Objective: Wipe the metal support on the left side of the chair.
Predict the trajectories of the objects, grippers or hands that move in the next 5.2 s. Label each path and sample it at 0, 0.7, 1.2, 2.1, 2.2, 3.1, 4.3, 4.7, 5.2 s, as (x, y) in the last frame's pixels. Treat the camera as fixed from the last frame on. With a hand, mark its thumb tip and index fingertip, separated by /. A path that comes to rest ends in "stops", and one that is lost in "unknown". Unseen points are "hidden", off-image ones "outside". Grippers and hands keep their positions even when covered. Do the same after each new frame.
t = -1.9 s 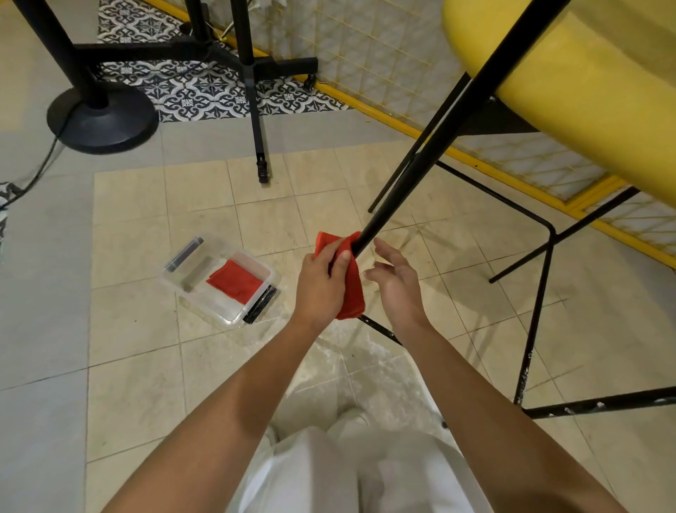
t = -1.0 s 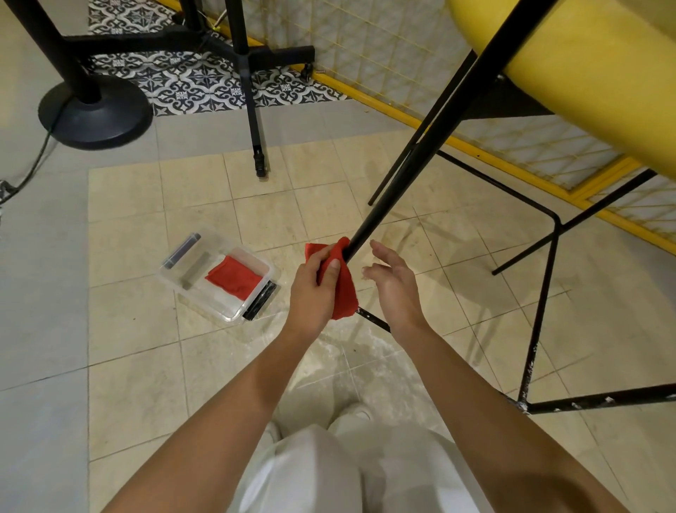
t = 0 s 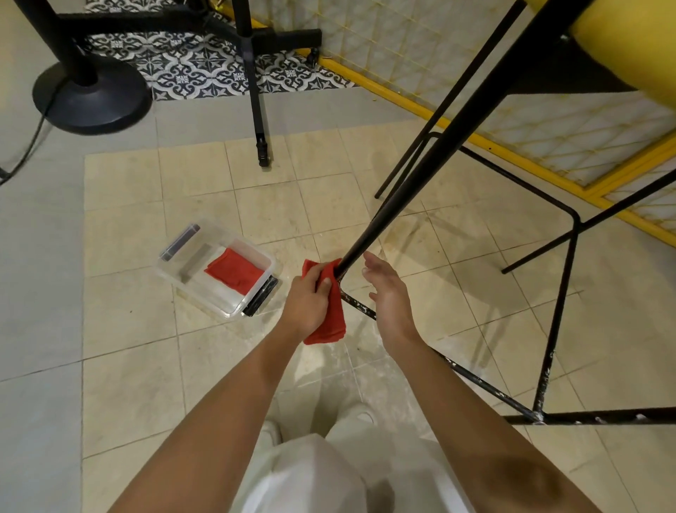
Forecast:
red cleaning cloth: (326, 300) (321, 300) (319, 296) (384, 307) (374, 290) (330, 307) (374, 286) (354, 244) (348, 250)
left hand: (325, 274)/(333, 263) (320, 281)/(329, 266) (326, 282)/(321, 259) (345, 298)/(314, 241) (327, 286)/(300, 239) (311, 269)/(306, 248) (318, 282)/(320, 268) (318, 261)/(323, 248) (320, 261)/(325, 248)
right hand: (363, 269)/(359, 250) (347, 283)/(348, 259) (349, 285)/(351, 260) (408, 267)/(405, 264) (400, 253)/(401, 241) (343, 282)/(331, 275) (380, 265)/(387, 248) (359, 246)/(358, 234) (359, 254)/(354, 238)

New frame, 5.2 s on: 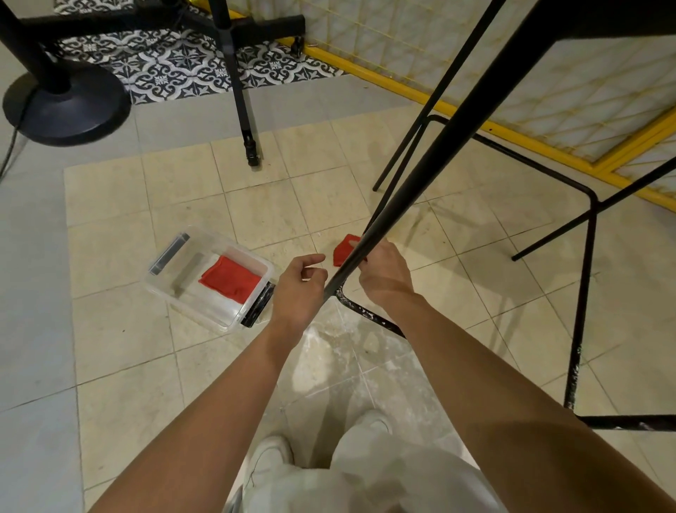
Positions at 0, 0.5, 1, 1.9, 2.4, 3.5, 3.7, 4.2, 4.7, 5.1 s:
red cleaning cloth: (349, 252) (340, 274) (350, 289) (350, 290) (346, 293) (345, 294) (347, 306) (343, 310) (310, 334) (296, 340)
left hand: (319, 268)/(323, 252) (318, 269)/(321, 255) (311, 275)/(314, 258) (307, 279)/(311, 262) (304, 280)/(307, 265) (309, 289)/(311, 273) (313, 290)/(315, 274) (320, 298)/(320, 294) (299, 312)/(307, 305) (285, 302)/(261, 293)
right hand: (361, 256)/(354, 239) (346, 283)/(334, 268) (361, 293)/(353, 278) (363, 293)/(341, 277) (358, 293)/(340, 277) (355, 293)/(340, 280) (358, 305)/(337, 293) (355, 312)/(339, 297) (304, 335)/(315, 294) (305, 310)/(305, 321)

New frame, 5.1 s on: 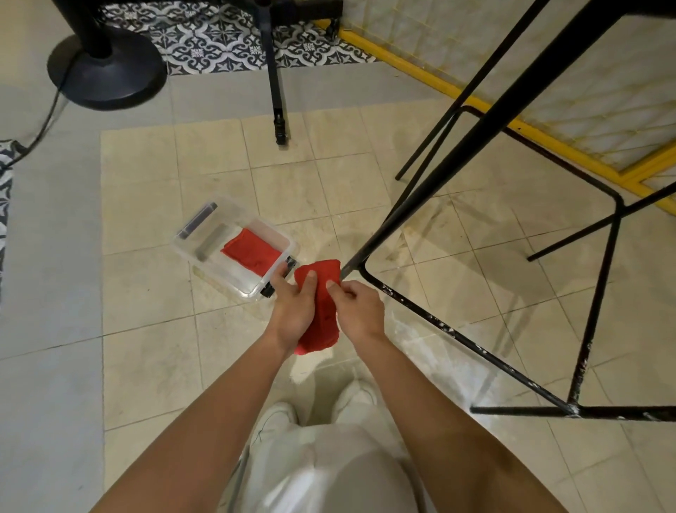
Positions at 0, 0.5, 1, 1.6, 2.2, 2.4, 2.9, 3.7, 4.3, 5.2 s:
red cleaning cloth: (319, 306) (336, 287) (340, 291) (335, 291) (340, 280) (345, 276) (340, 280) (331, 299) (327, 301) (319, 308)
left hand: (312, 269)/(289, 260) (340, 266)/(325, 249) (339, 268)/(340, 260) (331, 269)/(332, 265) (348, 274)/(336, 257) (355, 273)/(339, 254) (347, 276)/(339, 257) (328, 274)/(333, 270) (318, 280)/(325, 278) (315, 290)/(322, 285)
right hand: (330, 278)/(328, 289) (345, 299)/(338, 274) (347, 303)/(353, 287) (339, 287)/(347, 276) (343, 303)/(341, 288) (351, 305)/(342, 290) (348, 282)/(339, 276) (339, 288)/(339, 272) (337, 303)/(338, 281) (328, 306)/(324, 284)

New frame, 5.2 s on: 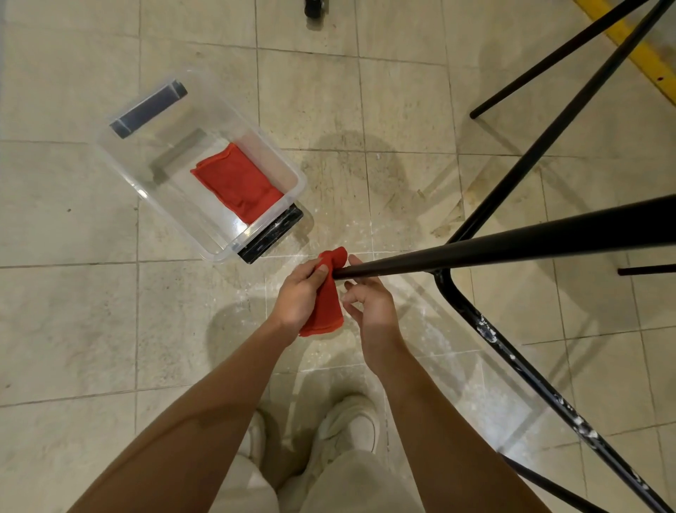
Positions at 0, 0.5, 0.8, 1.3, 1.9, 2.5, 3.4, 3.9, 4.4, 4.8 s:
red cleaning cloth: (326, 294) (333, 300) (354, 290) (399, 283) (352, 290) (324, 293) (332, 294) (367, 282) (428, 342) (516, 375)
left hand: (325, 265)/(336, 259) (326, 274)/(331, 258) (362, 283)/(353, 246) (410, 275)/(404, 226) (349, 266)/(362, 245) (322, 264)/(333, 261) (327, 272)/(334, 255) (371, 268)/(389, 267) (419, 293)/(446, 296) (520, 340)/(527, 294)
right hand: (343, 302)/(342, 263) (350, 301)/(351, 262) (360, 322)/(370, 276) (397, 315)/(382, 289) (391, 272)/(377, 259) (365, 278)/(346, 276) (373, 272)/(349, 269) (378, 280)/(358, 282) (445, 348)/(453, 346) (493, 353)/(566, 267)

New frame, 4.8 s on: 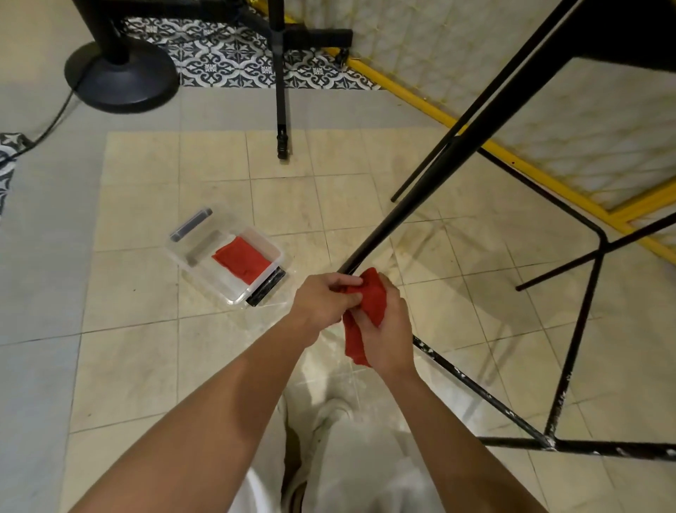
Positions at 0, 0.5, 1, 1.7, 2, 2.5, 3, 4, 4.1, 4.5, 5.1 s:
red cleaning cloth: (365, 311) (361, 298) (366, 307) (369, 280) (359, 293) (361, 296) (402, 330) (390, 306) (397, 316) (414, 337) (414, 337)
left hand: (361, 295)/(363, 279) (316, 285)/(324, 270) (313, 283)/(321, 269) (329, 277)/(336, 267) (336, 277)/(334, 265) (349, 278)/(332, 271) (367, 296)/(360, 282) (383, 295)/(386, 284) (382, 295)/(385, 284) (379, 295)/(381, 285) (398, 306)/(400, 295)
right hand: (355, 303)/(377, 268) (356, 281)/(363, 262) (363, 294)/(370, 279) (361, 281)/(365, 262) (351, 288)/(352, 278) (352, 291)/(357, 277) (400, 324)/(403, 312) (372, 328)/(376, 315) (383, 340)/(387, 320) (414, 337)/(418, 326) (411, 342)/(413, 327)

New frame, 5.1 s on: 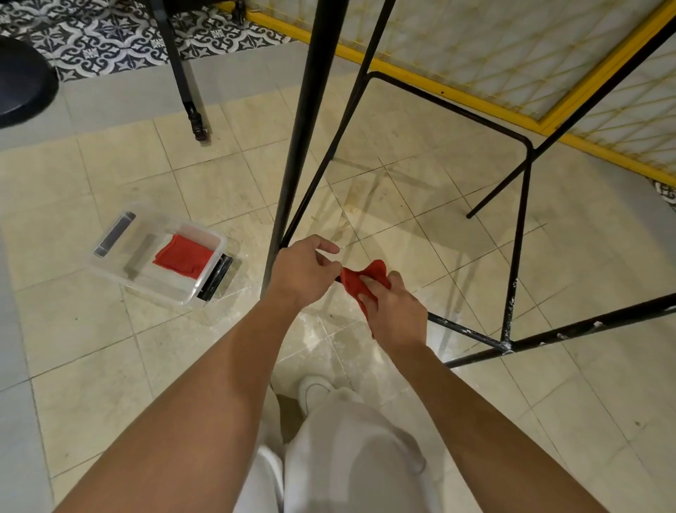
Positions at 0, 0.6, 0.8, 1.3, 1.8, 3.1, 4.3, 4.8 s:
red cleaning cloth: (364, 286) (382, 297) (399, 296) (413, 315) (439, 323) (430, 320) (371, 308) (369, 306)
left hand: (337, 260)/(338, 249) (371, 278)/(375, 268) (380, 281)/(384, 273) (372, 282)/(376, 272) (405, 294)/(409, 284) (396, 293)/(401, 285) (325, 267)/(331, 257) (379, 277)/(382, 284)
right hand: (362, 291)/(363, 276) (376, 304)/(381, 290) (375, 312)/(375, 290) (411, 320)/(406, 300) (436, 348)/(435, 311) (414, 324)/(412, 304) (365, 286)/(362, 289) (361, 302)/(379, 253)

